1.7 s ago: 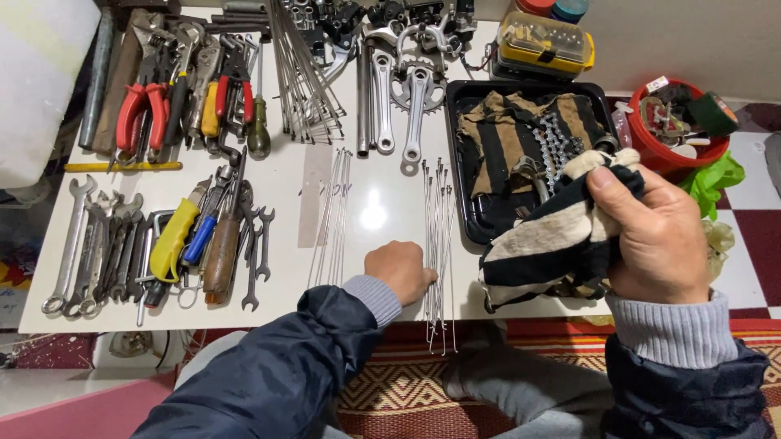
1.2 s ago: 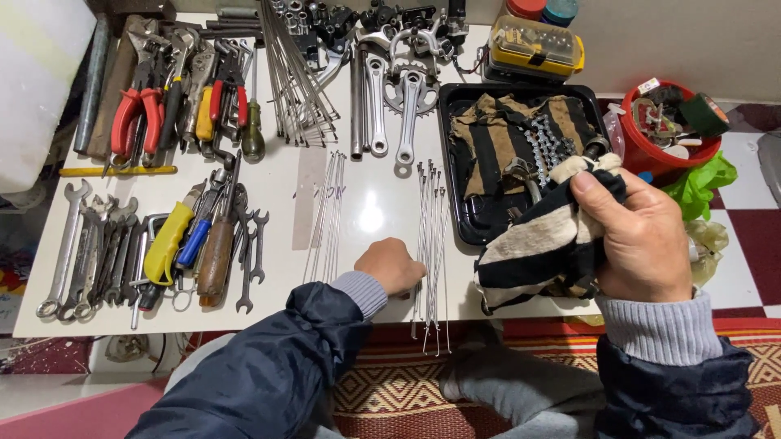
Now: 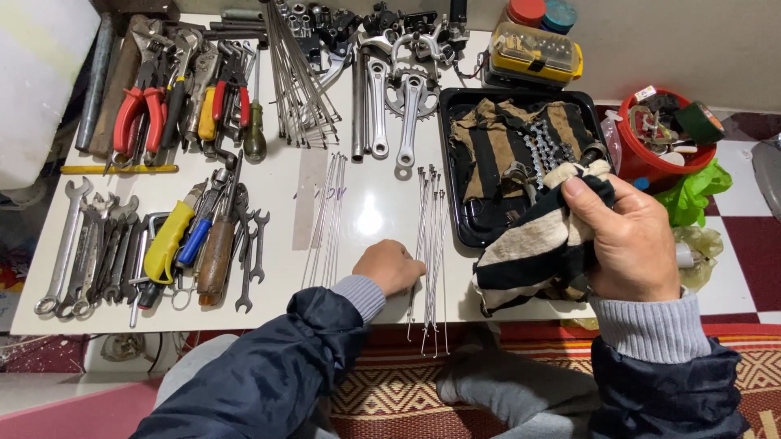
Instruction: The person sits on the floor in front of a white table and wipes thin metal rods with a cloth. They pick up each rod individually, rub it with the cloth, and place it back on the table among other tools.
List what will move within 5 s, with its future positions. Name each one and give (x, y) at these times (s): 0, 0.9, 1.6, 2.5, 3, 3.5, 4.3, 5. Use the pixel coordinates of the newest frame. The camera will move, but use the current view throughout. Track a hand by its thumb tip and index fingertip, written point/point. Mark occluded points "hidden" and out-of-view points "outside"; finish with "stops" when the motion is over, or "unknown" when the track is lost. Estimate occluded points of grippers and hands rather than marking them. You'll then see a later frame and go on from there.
black and cream striped cloth: (541, 241) (472, 235) (550, 209) (539, 212) (490, 241) (524, 223) (541, 215) (553, 212)
thin metal spoke: (416, 259) hidden (480, 269) (522, 204) (524, 181) (523, 202) (520, 210) (515, 207)
left hand: (419, 270)/(406, 274) (437, 238)/(452, 238) (458, 272)/(465, 278) (442, 260)/(455, 262) (453, 241)/(457, 232) (446, 248)/(458, 244) (442, 255)/(459, 260) (425, 253)/(441, 261)
right hand: (574, 184)/(573, 196) (434, 247)/(457, 227) (591, 158)/(585, 155) (587, 146)/(555, 151) (508, 177)/(498, 176) (565, 161)/(537, 169) (576, 154)/(561, 156) (605, 150)/(587, 148)

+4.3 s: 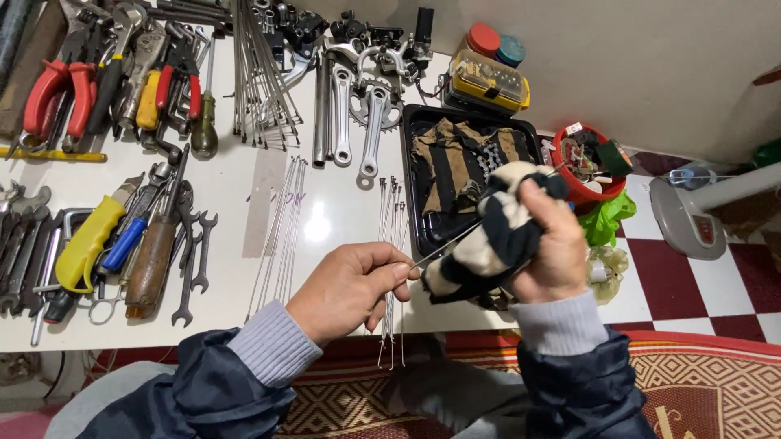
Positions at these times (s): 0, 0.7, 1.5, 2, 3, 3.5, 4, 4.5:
black and cream striped cloth: (492, 234) (501, 231) (508, 233) (496, 239) (475, 248) (470, 255) (476, 246) (458, 260)
thin metal spoke: (473, 228) (468, 225) (443, 227) (428, 227) (415, 242) (384, 244) (388, 221) (421, 242)
left hand: (399, 269)/(414, 274) (382, 268)/(396, 275) (368, 251)/(371, 269) (366, 248)/(363, 256) (362, 250)/(357, 270) (371, 242)/(348, 256) (359, 234)/(358, 246) (388, 258)/(386, 268)
right hand: (524, 180)/(511, 181) (547, 178)/(531, 175) (517, 197)/(527, 191) (539, 194)/(502, 177) (472, 214)/(478, 233) (464, 219)/(471, 242) (529, 178)/(483, 186) (495, 207)/(476, 205)

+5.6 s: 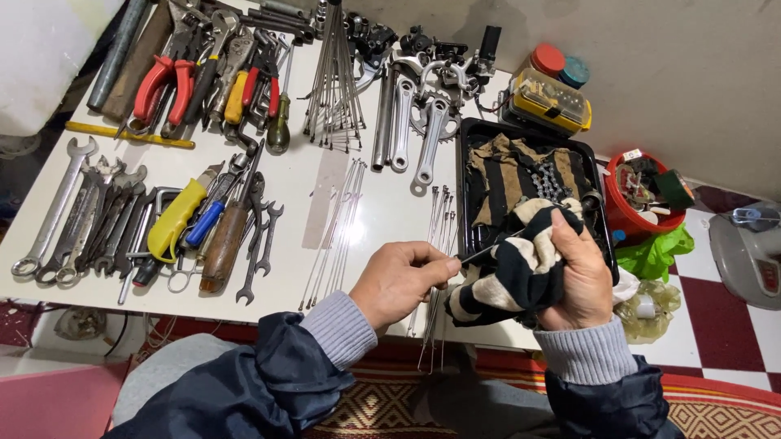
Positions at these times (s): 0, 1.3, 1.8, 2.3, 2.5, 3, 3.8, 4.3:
black and cream striped cloth: (515, 265) (511, 262) (493, 262) (534, 252) (491, 266) (534, 250) (532, 249) (485, 273)
thin metal spoke: (478, 254) (471, 255) (462, 252) (495, 244) (515, 223) (498, 247) (501, 242) (520, 214)
left hand: (453, 266)/(449, 272) (451, 273)/(443, 268) (450, 263)/(441, 263) (440, 280)/(441, 274) (441, 274)/(438, 262) (447, 284)/(447, 277) (447, 278)/(452, 274) (444, 268)/(449, 261)
right hand: (557, 213)/(545, 215) (543, 209)/(536, 215) (516, 212)/(511, 217) (580, 199)/(570, 203) (511, 215)/(505, 224) (576, 189)/(569, 200) (573, 199)/(563, 200) (496, 222)/(497, 217)

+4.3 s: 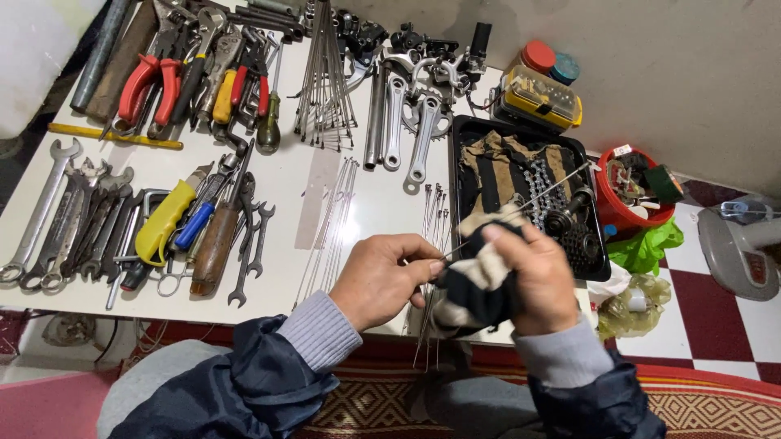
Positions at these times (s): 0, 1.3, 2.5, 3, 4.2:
black and cream striped cloth: (478, 273) (526, 255) (478, 291) (564, 248) (543, 252)
thin metal spoke: (512, 213) (500, 220) (539, 187) (532, 238) (514, 248)
left hand: (437, 268)/(442, 262) (440, 243)/(432, 226) (450, 272)/(458, 277) (446, 292)/(458, 291) (438, 299)/(448, 296)
right hand: (489, 222)/(490, 218) (547, 217)/(553, 218) (495, 243)/(473, 234) (618, 198)/(596, 188) (587, 198)/(576, 195)

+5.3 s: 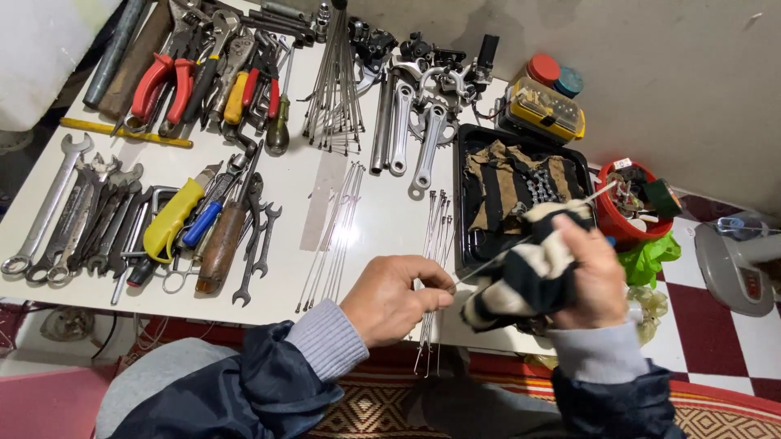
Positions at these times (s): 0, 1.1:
black and cream striped cloth: (527, 266) (489, 284)
thin metal spoke: (527, 239) (526, 214)
right hand: (561, 214)/(552, 215) (506, 235)/(508, 237)

